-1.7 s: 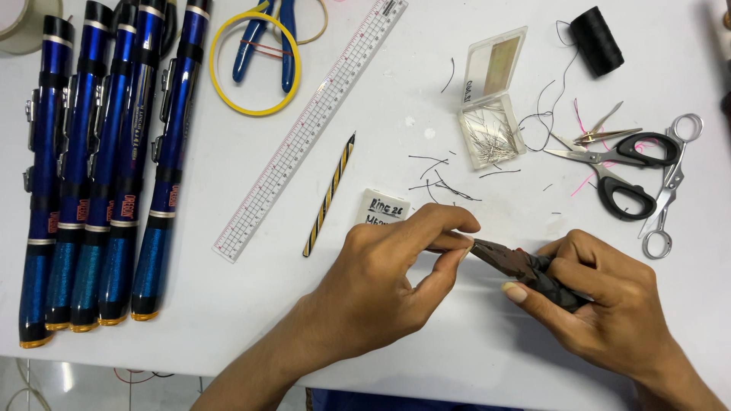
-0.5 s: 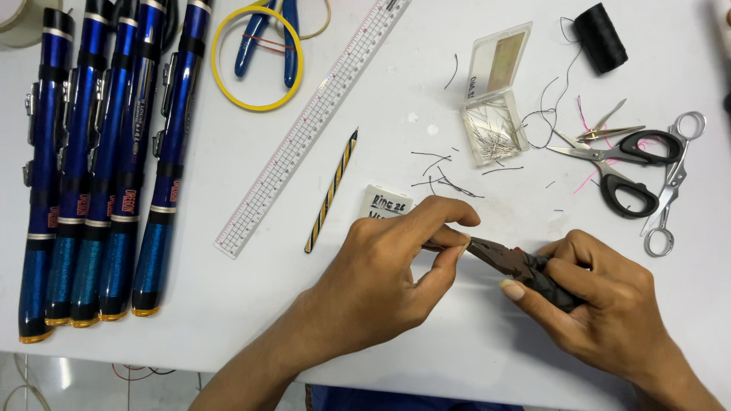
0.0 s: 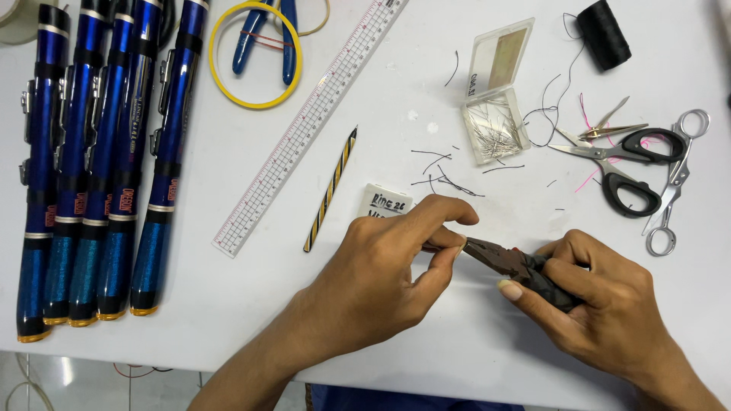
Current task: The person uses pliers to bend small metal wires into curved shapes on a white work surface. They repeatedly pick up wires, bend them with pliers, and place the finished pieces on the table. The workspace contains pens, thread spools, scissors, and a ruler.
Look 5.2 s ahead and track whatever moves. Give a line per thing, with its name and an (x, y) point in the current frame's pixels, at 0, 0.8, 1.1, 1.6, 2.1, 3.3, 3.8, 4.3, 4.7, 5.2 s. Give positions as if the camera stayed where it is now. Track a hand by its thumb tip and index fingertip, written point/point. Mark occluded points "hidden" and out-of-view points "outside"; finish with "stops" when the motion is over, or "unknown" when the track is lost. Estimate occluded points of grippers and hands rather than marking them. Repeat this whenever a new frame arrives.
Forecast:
black-handled combination pliers: (523, 268) (522, 271) (527, 274) (534, 272) (526, 271) (486, 317) (525, 319) (514, 268) (530, 265) (537, 274)
small white labeled box: (386, 204) (386, 204) (386, 204) (386, 204) (386, 204) (412, 342) hidden hidden hidden (397, 202)
small metal wire piece: (465, 242) (462, 244) (468, 246) (485, 244) (482, 244) (422, 297) (437, 264) (453, 231) (473, 220) (498, 232)
left hand: (446, 248)/(467, 225) (445, 251)/(465, 230) (454, 252)/(468, 229) (468, 260)/(474, 228) (468, 258)/(479, 230) (438, 300)/(442, 294) (502, 304)/(478, 292) (415, 197)/(392, 186) (470, 228)/(464, 223) (511, 265)/(502, 230)
right hand: (507, 287)/(553, 299) (506, 289)/(555, 297) (506, 298)/(550, 265) (541, 284)/(528, 268) (533, 282)/(524, 266) (490, 330)/(492, 322) (497, 324)/(502, 306) (513, 277)/(509, 276) (533, 270)/(550, 263) (515, 291)/(563, 309)

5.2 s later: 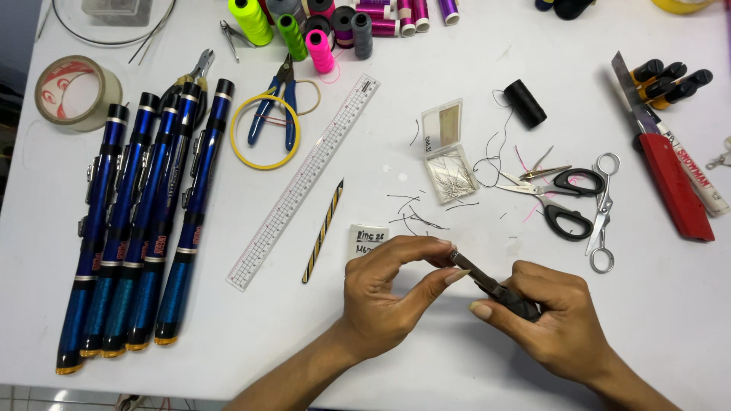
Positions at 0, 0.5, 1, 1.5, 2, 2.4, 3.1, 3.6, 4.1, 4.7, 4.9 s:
black-handled combination pliers: (496, 290) (484, 295) (487, 282) (488, 278) (485, 282) (488, 292) (492, 288) (489, 295) (513, 269) stops
small metal wire piece: (453, 253) (449, 254) (437, 259) (440, 258) (438, 265) (445, 279) (441, 271) (437, 276) (425, 238) hidden hidden
left hand: (457, 275)/(446, 248) (439, 255)/(442, 249) (431, 251)/(432, 254) (431, 255)/(435, 253) (426, 253)/(430, 256) (426, 264)/(435, 266) (432, 261)/(433, 261) (432, 272)/(432, 268) (405, 233)/(419, 234) (409, 239)/(435, 247) (407, 240)/(433, 248)
right hand: (479, 306)/(520, 320) (474, 311)/(507, 335) (468, 294)/(507, 307) (471, 283)/(514, 297) (468, 297)/(510, 306) (469, 309)/(517, 321) (482, 285)/(517, 311) (474, 308)/(507, 316) (496, 281)/(531, 299) stops

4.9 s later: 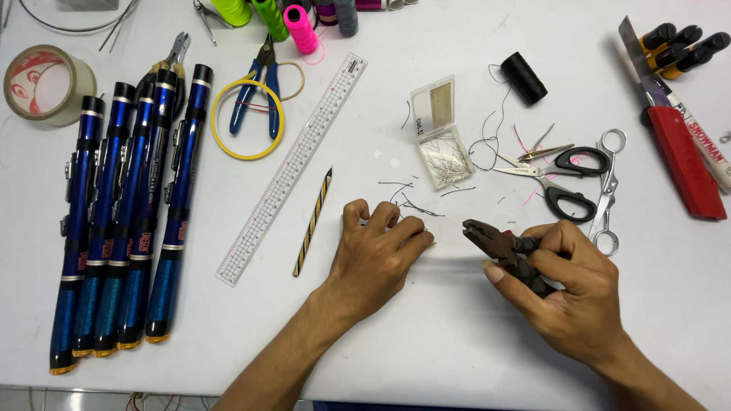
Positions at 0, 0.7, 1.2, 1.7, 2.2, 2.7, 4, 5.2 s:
black-handled combination pliers: (509, 253) (508, 248) (503, 246) (493, 245) (496, 238) (496, 232) stops
small white labeled box: (349, 222) (349, 222) (349, 222) (349, 222) (349, 222) (349, 222) (352, 236) (354, 202)
left hand: (397, 231)/(424, 239) (416, 255)/(431, 233) (411, 257)/(428, 229) (399, 235)/(406, 209) (362, 211)/(357, 195) (329, 218)/(325, 204) (366, 264)/(356, 212) (356, 226)/(357, 186)
right hand: (494, 268)/(534, 288) (492, 263)/(530, 282) (489, 263)/(526, 280) (483, 262)/(517, 267) (495, 254)/(514, 247) (504, 257)/(514, 232) (446, 259)/(424, 229) (602, 165)/(607, 156)

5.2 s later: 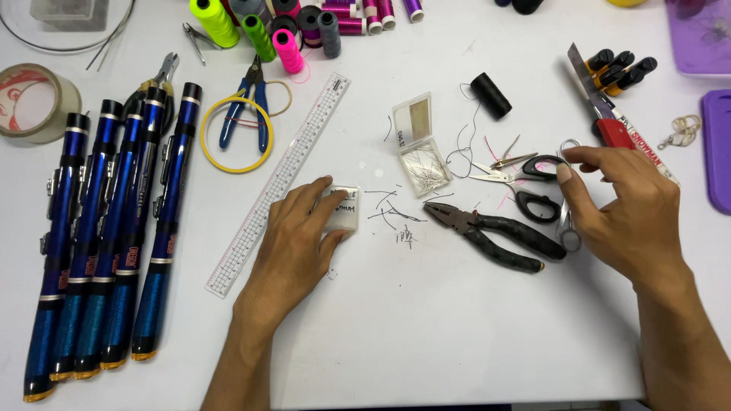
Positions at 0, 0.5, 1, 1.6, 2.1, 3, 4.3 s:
yellow-and-black-handled wire cutters: (160, 83) (160, 83) (164, 80) (150, 46) (72, 15) (561, 207) (536, 216)
left hand: (345, 232)/(345, 194) (329, 196)/(317, 176) (172, 72)/(145, 64) (156, 47)/(153, 34) outside (414, 193)/(413, 181) (379, 228)/(407, 211)
right hand: (562, 169)/(565, 161) (560, 188)/(561, 177) (563, 189)/(565, 178) (562, 188)/(562, 179) (551, 198)/(549, 187) (526, 218)/(526, 227) (515, 222)/(522, 227)

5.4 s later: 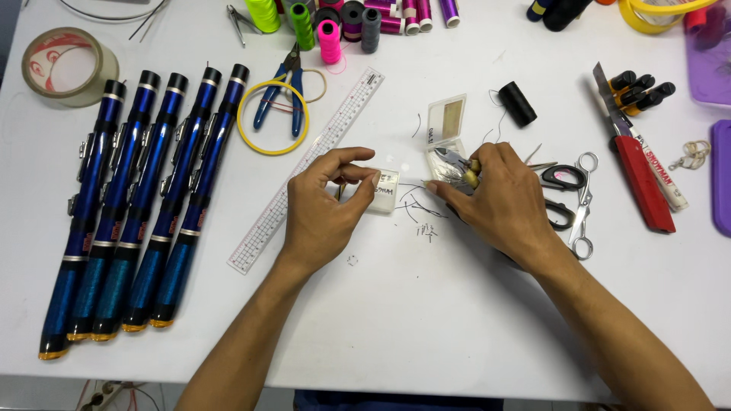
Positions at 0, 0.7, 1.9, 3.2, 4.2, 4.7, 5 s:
clear hinged box of pins: (447, 160) (441, 190) (413, 221) stops
yellow-and-black-handled wire cutters: (464, 172) (481, 204) (478, 279) (456, 286) (459, 284) (464, 285) (468, 283)
small bent metal wire piece: (378, 172) (356, 162) (438, 237) (449, 254) (449, 249) (452, 252) (455, 249)
left hand: (375, 178)/(374, 155) (350, 167)/(347, 141) (432, 243)/(424, 225) (444, 262)/(432, 244) (443, 262)/(432, 247) (446, 266)/(436, 251) (448, 266)/(441, 248)
right hand: (435, 188)/(475, 172) (447, 218)/(480, 201) (455, 276)/(425, 283) (433, 282)/(422, 293) (437, 276)/(424, 283) (444, 275)/(456, 302) (446, 273)/(465, 301)

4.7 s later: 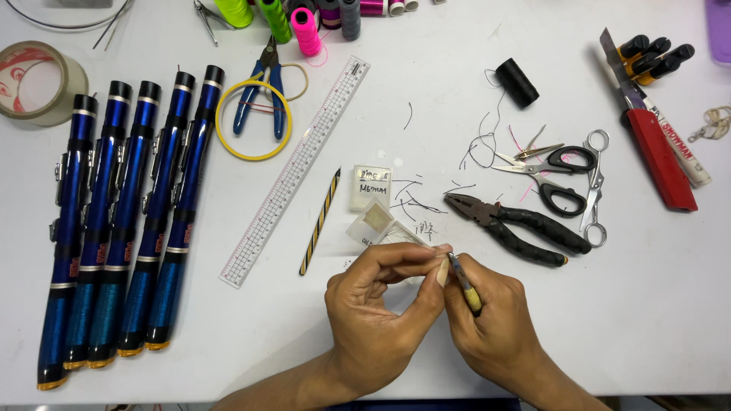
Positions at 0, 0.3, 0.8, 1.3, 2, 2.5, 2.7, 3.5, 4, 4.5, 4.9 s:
yellow-and-black-handled wire cutters: (466, 285) (470, 283) (474, 280) (465, 264) (430, 310) (419, 297) (419, 288) (417, 263) stops
small bent metal wire piece: (449, 253) (452, 250) (456, 245) (456, 242) (436, 278) (418, 267) (417, 259) (415, 239) stops
left hand: (442, 272)/(430, 256) (443, 273)/(435, 254) (446, 271)/(437, 247) (443, 269)/(433, 246) (429, 278)/(426, 271) (417, 265)/(415, 266) (419, 256)/(415, 262) (417, 228)/(411, 235) (415, 231)/(409, 236) stops
right hand: (443, 275)/(458, 304) (445, 273)/(468, 302) (443, 271)/(446, 296) (472, 273)/(449, 288) (443, 282)/(411, 336) (397, 300)/(414, 332) (395, 289)/(420, 322) (394, 267)/(421, 293) (393, 272)/(419, 296) (396, 276)/(413, 299) (396, 279)/(418, 301)

